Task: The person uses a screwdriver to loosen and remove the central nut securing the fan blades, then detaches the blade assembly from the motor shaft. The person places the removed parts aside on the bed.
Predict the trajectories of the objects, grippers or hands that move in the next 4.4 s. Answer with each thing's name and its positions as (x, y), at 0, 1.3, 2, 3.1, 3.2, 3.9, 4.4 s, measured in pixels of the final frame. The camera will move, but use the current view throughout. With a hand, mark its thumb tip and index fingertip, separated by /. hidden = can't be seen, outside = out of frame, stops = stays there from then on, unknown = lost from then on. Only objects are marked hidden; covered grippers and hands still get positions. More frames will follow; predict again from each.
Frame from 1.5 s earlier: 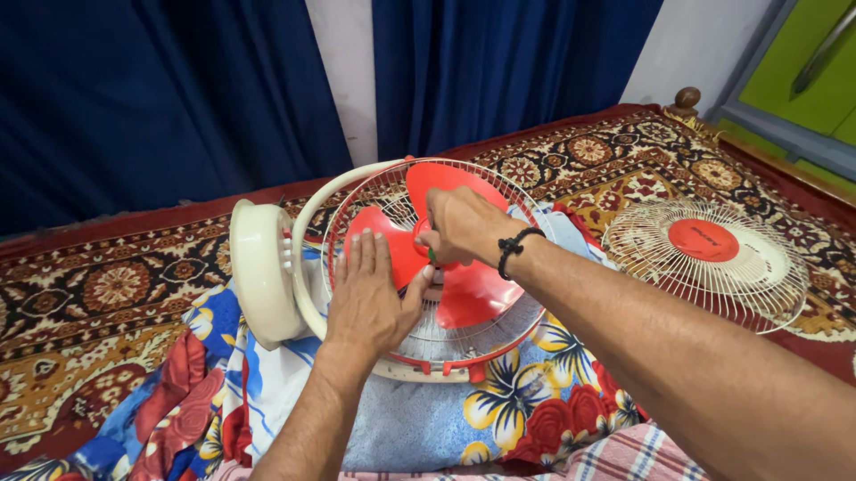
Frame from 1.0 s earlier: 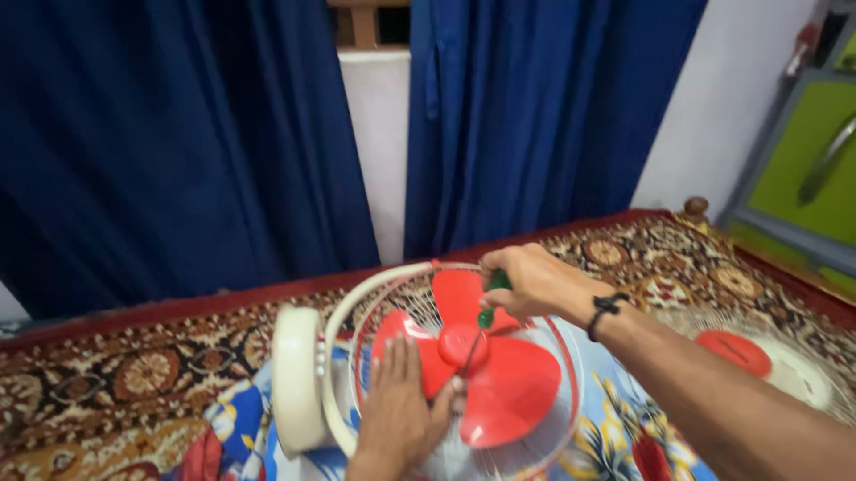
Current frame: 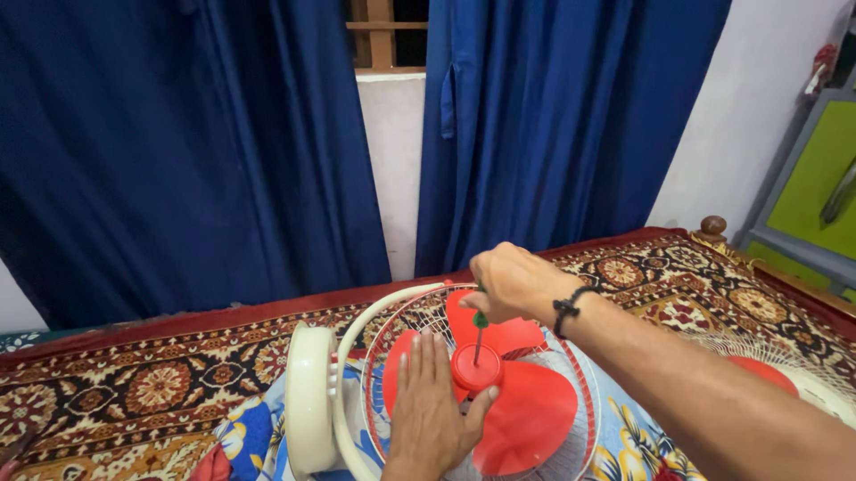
green-handled screwdriver: (481, 319) (486, 326) (472, 379) (472, 377) (476, 378) (483, 383) (487, 383)
left hand: (491, 393)/(434, 341) (502, 440)/(442, 351) (500, 464)/(436, 370) (531, 449)/(450, 377) (531, 451)/(448, 380) (535, 452)/(453, 377) (537, 441)/(453, 366)
right hand: (470, 307)/(487, 288) (480, 308)/(492, 297) (482, 382)/(472, 366) (472, 366)/(477, 352) (476, 366)/(478, 353) (479, 363)/(493, 349) (483, 368)/(489, 350)

